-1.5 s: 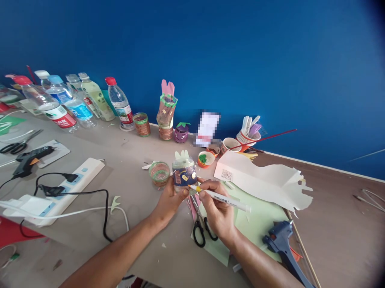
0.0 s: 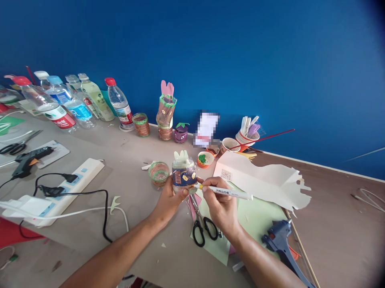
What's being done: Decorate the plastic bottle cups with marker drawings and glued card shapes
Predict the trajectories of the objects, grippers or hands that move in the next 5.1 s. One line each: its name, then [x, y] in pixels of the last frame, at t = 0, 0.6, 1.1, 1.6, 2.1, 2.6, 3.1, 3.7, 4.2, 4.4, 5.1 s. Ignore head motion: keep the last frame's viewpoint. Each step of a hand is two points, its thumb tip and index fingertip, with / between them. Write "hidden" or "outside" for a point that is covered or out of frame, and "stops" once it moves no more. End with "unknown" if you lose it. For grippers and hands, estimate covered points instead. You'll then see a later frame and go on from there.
white paint marker with yellow band: [224, 191] [224, 190] [219, 194] [224, 187] [227, 182] [241, 180] [238, 177] [241, 176] [238, 178] [244, 180] [222, 174]
dark blue bottle cup with pale green card ears: [184, 176] [184, 176] [184, 176] [184, 176] [185, 176] [187, 176] [191, 180] [193, 180] [193, 180] stops
left hand: [188, 187]/[187, 175] [188, 187]/[188, 174] [189, 186]/[187, 174] [189, 186]/[188, 175] [188, 187]/[186, 174] [186, 191]/[189, 174] [189, 196]/[194, 177] [190, 194]/[193, 177] [190, 193]/[196, 178] [191, 195]/[196, 177] [194, 198]/[198, 180]
right hand: [204, 187]/[204, 189] [206, 185]/[205, 187] [201, 189]/[199, 191] [207, 185]/[206, 187] [211, 179]/[211, 181] [227, 169]/[224, 162] [226, 167]/[224, 161] [229, 167]/[227, 160] [226, 168]/[225, 162] [228, 168]/[228, 161] [211, 173]/[199, 159]

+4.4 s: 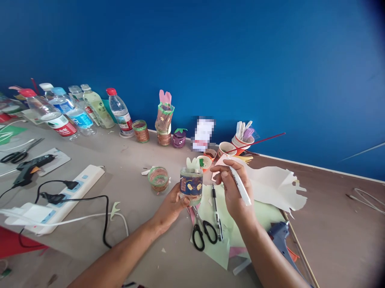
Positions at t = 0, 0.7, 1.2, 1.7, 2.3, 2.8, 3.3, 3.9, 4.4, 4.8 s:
white paint marker with yellow band: [238, 182] [217, 177] [215, 181] [218, 169] [149, 142] [143, 145] [155, 135] [168, 118] [168, 101] [218, 168]
dark blue bottle cup with pale green card ears: [191, 184] [192, 186] [194, 190] [194, 175] [140, 142] [137, 146] stops
tall brown bottle cup with pink card ears: [164, 118] [164, 118] [164, 118] [164, 118] [164, 118] [164, 118] [164, 118] [161, 120] [159, 109] [197, 184]
left hand: [189, 198]/[194, 181] [192, 201]/[196, 183] [193, 207]/[195, 182] [183, 202]/[189, 180] [187, 195]/[197, 203] [188, 197]/[199, 206] [191, 199]/[198, 206] [193, 203]/[199, 206] [194, 204]/[198, 204] [172, 188]/[187, 181]
right hand: [224, 171]/[223, 164] [207, 176]/[195, 164] [207, 178]/[191, 177] [208, 169]/[195, 164] [148, 142]/[140, 142] [144, 146]/[137, 145] [153, 137]/[147, 133] [169, 120]/[160, 113] [163, 105]/[159, 100] [209, 169]/[194, 159]

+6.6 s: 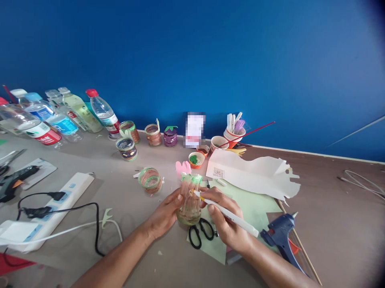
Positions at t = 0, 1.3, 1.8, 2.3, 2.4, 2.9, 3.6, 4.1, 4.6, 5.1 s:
right hand: [211, 207]/[199, 199] [209, 204]/[198, 197] [210, 204]/[199, 198] [209, 202]/[198, 196] [209, 201]/[198, 194] [210, 199]/[199, 193] [211, 199]/[200, 195] [210, 202]/[199, 196] [210, 201]/[200, 195] [212, 199]/[201, 196]

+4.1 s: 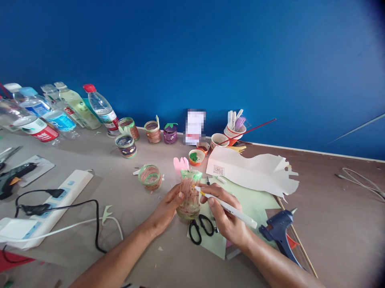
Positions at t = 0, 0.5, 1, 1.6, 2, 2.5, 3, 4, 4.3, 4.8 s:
white paint marker with yellow band: [226, 206] [226, 206] [228, 205] [224, 207] [227, 204] [230, 204] [227, 199] [231, 197] [232, 197] [228, 198]
tall brown bottle cup with pink card ears: [189, 196] [189, 195] [189, 195] [189, 195] [189, 195] [186, 191] [187, 193] [187, 193] [186, 192] [183, 191]
left hand: [184, 192]/[193, 184] [184, 193]/[193, 183] [183, 192]/[193, 183] [183, 192]/[191, 182] [183, 192]/[192, 183] [179, 187]/[190, 184] [181, 188]/[192, 184] [178, 188]/[191, 186] [176, 186]/[192, 187] [176, 185]/[188, 184]
right hand: [211, 198]/[199, 192] [211, 197]/[201, 191] [213, 195]/[202, 193] [209, 198]/[199, 193] [212, 195]/[201, 192] [214, 195]/[208, 190] [213, 193]/[206, 189] [217, 189]/[210, 187] [218, 190]/[211, 185] [217, 192]/[207, 186]

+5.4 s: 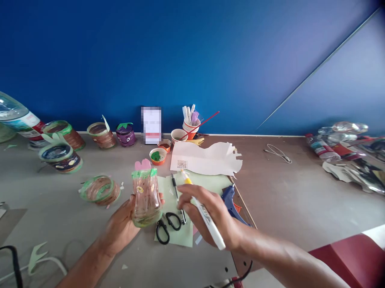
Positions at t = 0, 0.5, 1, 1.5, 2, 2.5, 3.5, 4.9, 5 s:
white paint marker with yellow band: [203, 212] [245, 222] [254, 220] [286, 203] [180, 186] [179, 182] [167, 201] [176, 185] [176, 185]
blue hot glue gun: [230, 203] [230, 207] [240, 204] [239, 209] stops
left hand: [136, 194]/[154, 191] [136, 196]/[153, 190] [137, 197]/[154, 190] [139, 197]/[157, 191] [133, 192]/[150, 187] [131, 190]/[148, 186] [135, 192]/[146, 190] [134, 191]/[145, 183] [134, 192]/[144, 183]
right hand: [189, 206]/[179, 192] [236, 220]/[237, 204] [245, 215]/[245, 206] [257, 192]/[256, 171] [175, 181]/[163, 175] [169, 179]/[162, 181] [158, 191]/[146, 182] [159, 183]/[153, 185] [159, 184]/[152, 186]

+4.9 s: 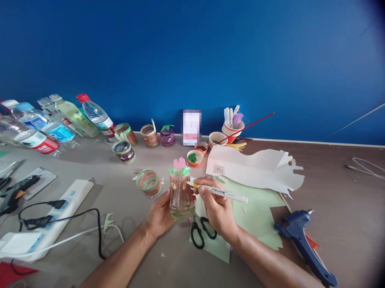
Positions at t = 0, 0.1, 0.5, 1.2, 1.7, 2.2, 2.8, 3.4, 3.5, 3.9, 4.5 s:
white paint marker with yellow band: [218, 191] [218, 191] [218, 191] [218, 193] [218, 193] [219, 194] [213, 201] [213, 201] [212, 203] [215, 200] [216, 199]
right hand: [200, 186]/[193, 186] [200, 186]/[193, 187] [201, 185]/[193, 184] [201, 187]/[193, 187] [200, 186]/[193, 186] [201, 188]/[198, 183] [197, 193]/[190, 190] [196, 193]/[189, 191] [196, 194]/[187, 193] [197, 192]/[190, 191] [198, 192]/[191, 190]

